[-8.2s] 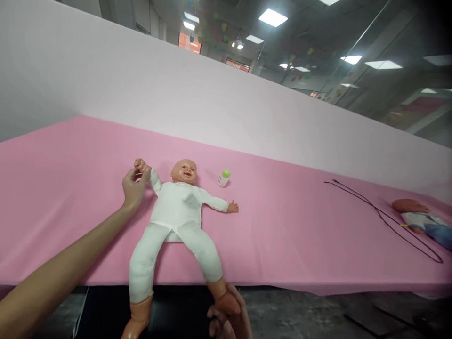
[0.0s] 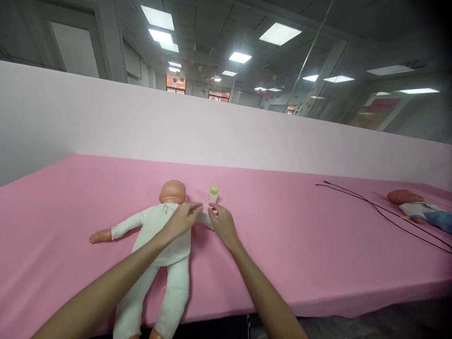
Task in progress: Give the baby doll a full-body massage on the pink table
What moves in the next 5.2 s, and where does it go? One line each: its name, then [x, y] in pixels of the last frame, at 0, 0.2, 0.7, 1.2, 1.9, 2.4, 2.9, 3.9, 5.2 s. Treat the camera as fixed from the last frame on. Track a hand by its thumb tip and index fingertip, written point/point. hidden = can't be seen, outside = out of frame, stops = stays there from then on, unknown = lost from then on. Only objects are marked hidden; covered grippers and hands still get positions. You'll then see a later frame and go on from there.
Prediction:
left hand: [201, 207]/[202, 209] [203, 187]/[209, 190] unknown
right hand: [210, 209]/[206, 205] [218, 199]/[214, 190] unknown

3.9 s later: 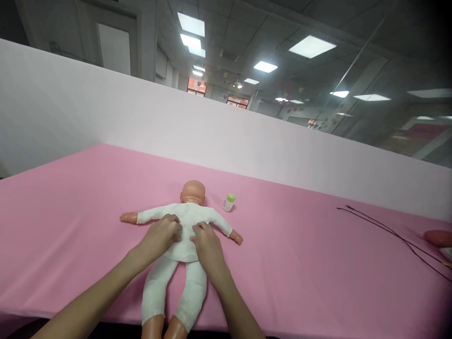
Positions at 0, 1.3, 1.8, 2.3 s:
right hand: [196, 233]/[189, 235] [198, 219]/[196, 210] [199, 227]/[192, 231] [199, 236]/[192, 240]

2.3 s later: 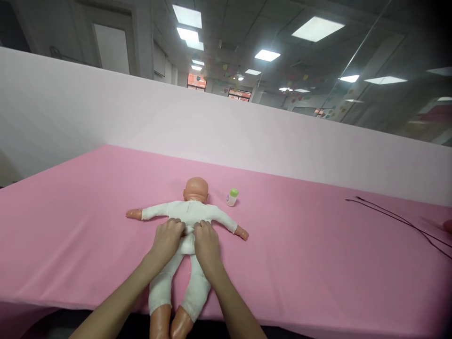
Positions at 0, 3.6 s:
baby doll in white outfit: [188, 226] [188, 245]
left hand: [176, 231]/[179, 240] [177, 234]/[170, 246]
right hand: [203, 232]/[195, 236] [208, 231]/[211, 221]

